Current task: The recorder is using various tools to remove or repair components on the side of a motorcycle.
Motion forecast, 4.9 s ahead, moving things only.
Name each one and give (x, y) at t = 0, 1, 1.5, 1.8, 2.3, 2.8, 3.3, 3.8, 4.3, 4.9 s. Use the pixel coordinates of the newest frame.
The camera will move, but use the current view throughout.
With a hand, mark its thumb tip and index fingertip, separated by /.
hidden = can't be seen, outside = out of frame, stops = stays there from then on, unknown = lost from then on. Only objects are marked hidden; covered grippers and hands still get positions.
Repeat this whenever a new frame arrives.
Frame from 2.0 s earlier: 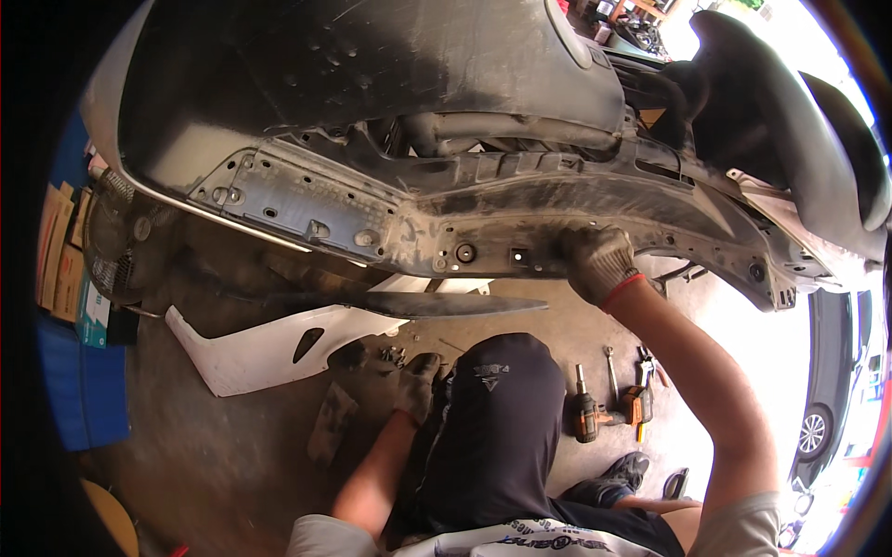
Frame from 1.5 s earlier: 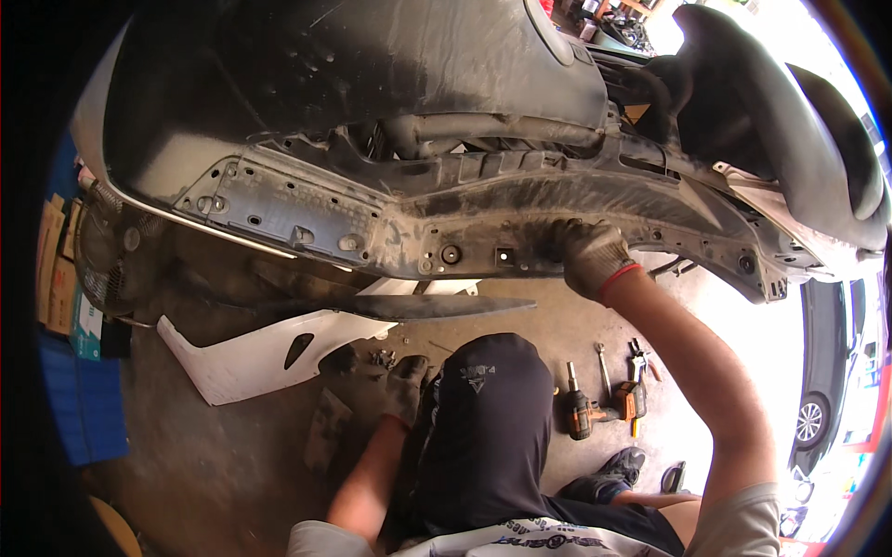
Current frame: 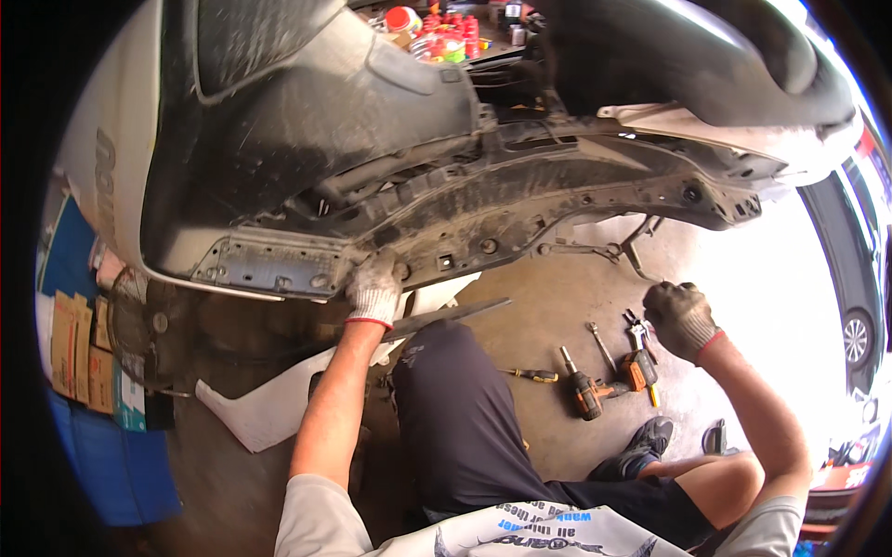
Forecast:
left hand: (401, 265)/(390, 260) (391, 267)/(384, 261) (398, 267)/(389, 261) (394, 270)/(388, 262) (392, 267)/(380, 260) (389, 268)/(386, 262) (396, 267)/(393, 261) (388, 269)/(380, 262) (396, 270)/(387, 260) (485, 247)/(470, 238)
right hand: (654, 311)/(658, 309) (691, 362)/(693, 360) (688, 365)/(691, 366) (686, 366)/(689, 367) (686, 365)/(687, 368) (686, 365)/(689, 368) (678, 363)/(683, 365) (672, 358)/(675, 358) (676, 363)/(678, 363) (681, 367)/(684, 369)

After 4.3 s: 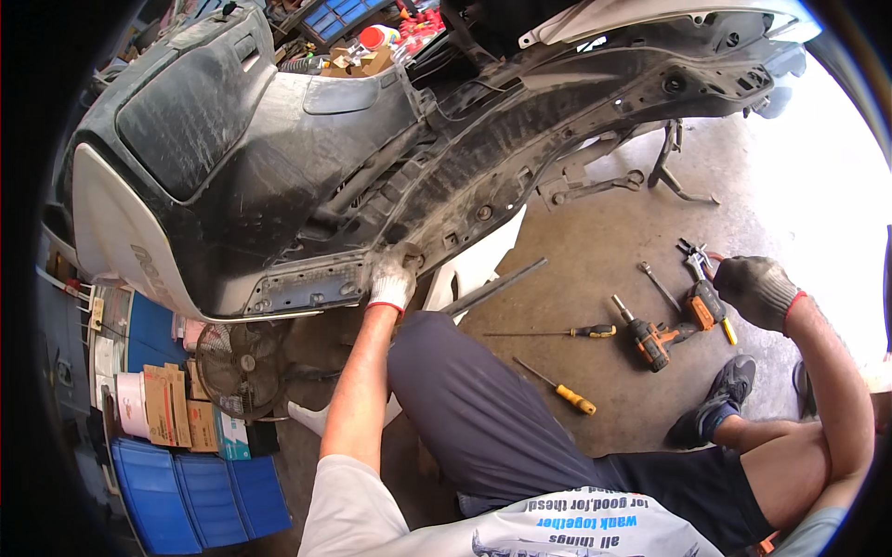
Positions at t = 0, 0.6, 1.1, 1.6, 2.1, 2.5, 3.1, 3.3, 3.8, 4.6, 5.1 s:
orange and black cordless impact driver: (666, 337) (666, 337) (666, 337) (666, 337) (669, 338) (661, 327) (652, 346) (652, 349) (618, 322) (365, 255) (368, 248)
left hand: (420, 258)/(413, 251) (491, 213)/(478, 208) (484, 210)/(480, 198) (504, 236)/(507, 220) (518, 310)/(520, 292) (515, 268)/(517, 255) (594, 260)/(608, 259) (605, 265)/(619, 266) (577, 249)/(591, 246) (418, 247)/(412, 226) (430, 244)/(429, 215)
right hand: (727, 289)/(732, 289) (735, 293)/(741, 295) (741, 295)/(746, 299) (700, 316)/(692, 302) (672, 337)/(662, 320) (673, 331)/(660, 303) (651, 360)/(639, 342) (662, 360)/(650, 343) (634, 327)/(636, 311) (430, 245)/(416, 225) (420, 238)/(407, 224)

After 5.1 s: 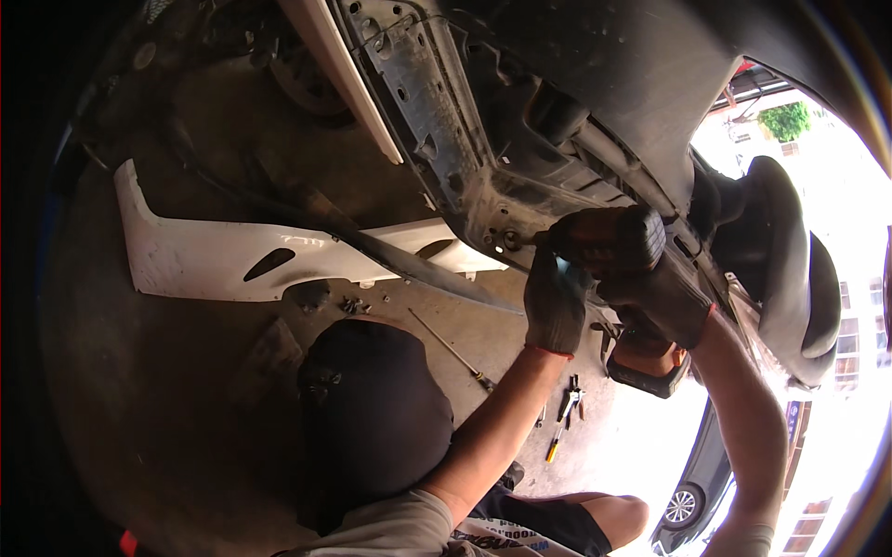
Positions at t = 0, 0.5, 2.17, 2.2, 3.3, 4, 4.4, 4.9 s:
orange and black cordless impact driver: (623, 267) (618, 225) (616, 226) (617, 226) (685, 293) (679, 289) stops
left hand: (541, 246)/(576, 233) (519, 257)/(494, 236) (525, 261)/(507, 236) (525, 261)/(508, 236) (548, 272)/(531, 254) (565, 277)/(567, 266) stops
right hand: (608, 286)/(587, 238) (612, 258)/(588, 224) (604, 259)/(589, 230) (605, 258)/(590, 230) (665, 310)/(642, 263) (666, 315)/(652, 280) (662, 310)/(650, 278) (659, 303)/(646, 270)

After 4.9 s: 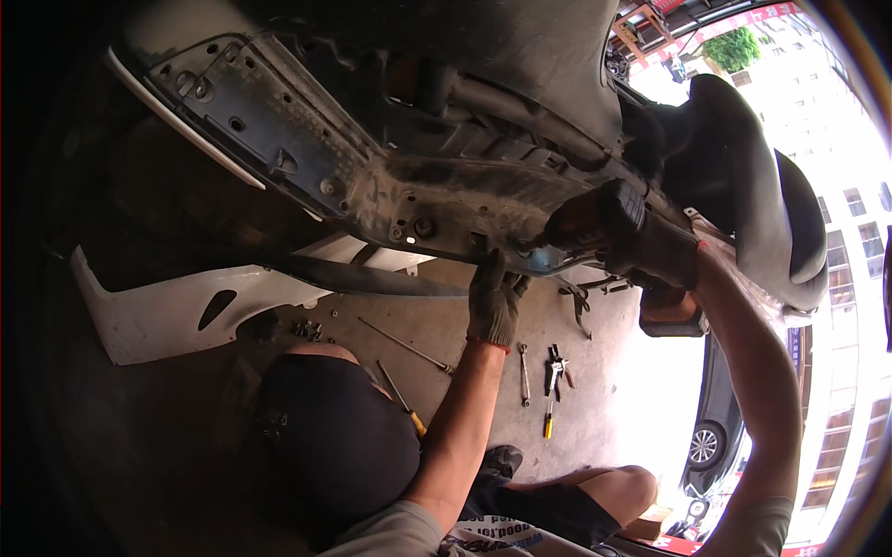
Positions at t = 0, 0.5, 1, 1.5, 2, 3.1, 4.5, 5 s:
orange and black cordless impact driver: (619, 235) (619, 232) (618, 230) (643, 238) (530, 212) (508, 186) (733, 339) (730, 354)
left hand: (499, 252)/(504, 240) (497, 252)/(503, 240) (499, 254)/(503, 240) (516, 254)/(518, 239) (442, 246)/(420, 236) (453, 246)/(431, 230) (489, 255)/(468, 244) (487, 253)/(480, 243)
right hand: (610, 259)/(585, 226) (616, 267)/(569, 223) (612, 265)/(566, 220) (641, 266)/(627, 221) (514, 249)/(493, 206) (520, 215)/(498, 189) (714, 349)/(713, 313) (718, 348)/(717, 348)

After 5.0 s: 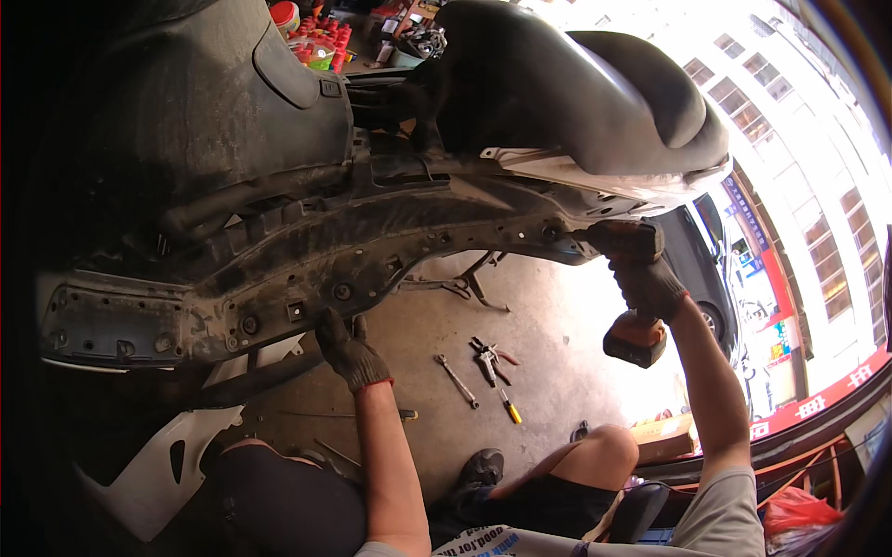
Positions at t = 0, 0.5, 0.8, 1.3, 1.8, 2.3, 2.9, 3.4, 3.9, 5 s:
orange and black cordless impact driver: (633, 265) (628, 220) (628, 218) (628, 213) (628, 211) (627, 215) (630, 221) (668, 248) (658, 244) (661, 235)
left hand: (325, 310)/(322, 302) (324, 310)/(320, 300) (325, 309)/(319, 299) (322, 309)/(316, 296) (323, 310)/(319, 296) (320, 311)/(323, 295) (316, 310)/(321, 292) (321, 313)/(329, 294) (319, 315)/(307, 297) (316, 323)/(303, 302)
right hand: (615, 266)/(615, 266) (616, 229)/(610, 228) (614, 223)/(621, 229) (618, 223)/(615, 225) (619, 224)/(619, 225) (617, 227)/(611, 224) (620, 231)/(617, 228) (656, 248)/(655, 250) (647, 244)/(646, 247) (649, 237)/(652, 243)

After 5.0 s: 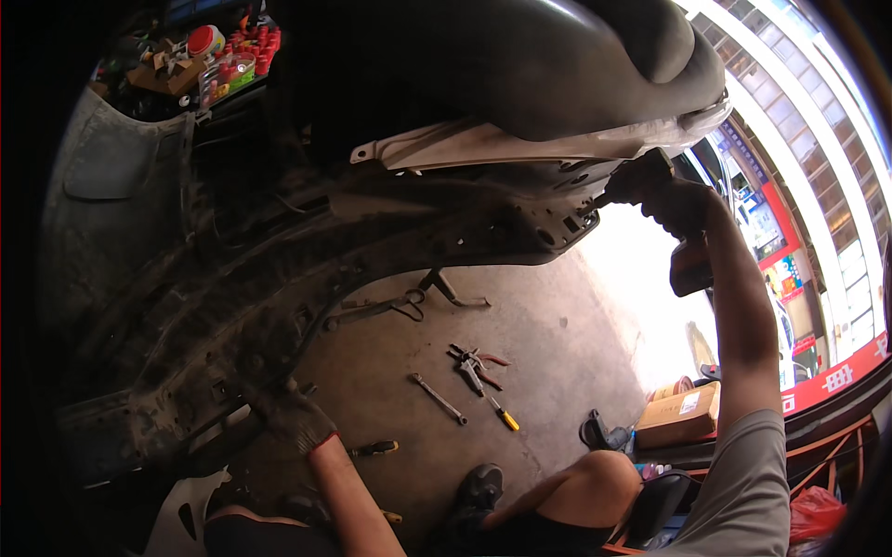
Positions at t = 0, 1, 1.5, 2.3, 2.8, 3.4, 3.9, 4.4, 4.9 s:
orange and black cordless impact driver: (658, 196) (671, 203) (620, 384) (437, 403) (434, 411) (427, 403) (421, 397) stops
left hand: (252, 389)/(238, 365) (246, 390)/(234, 368) (328, 372)/(329, 356) (367, 456)/(362, 447) unknown
right hand: (643, 204)/(648, 212) (649, 204)/(654, 212) (599, 383)/(593, 350) (413, 402)/(414, 379) (446, 404)/(444, 388) (556, 418)/(552, 410) (552, 447)/(546, 439) (553, 452)/(548, 443) (517, 450)/(513, 441)

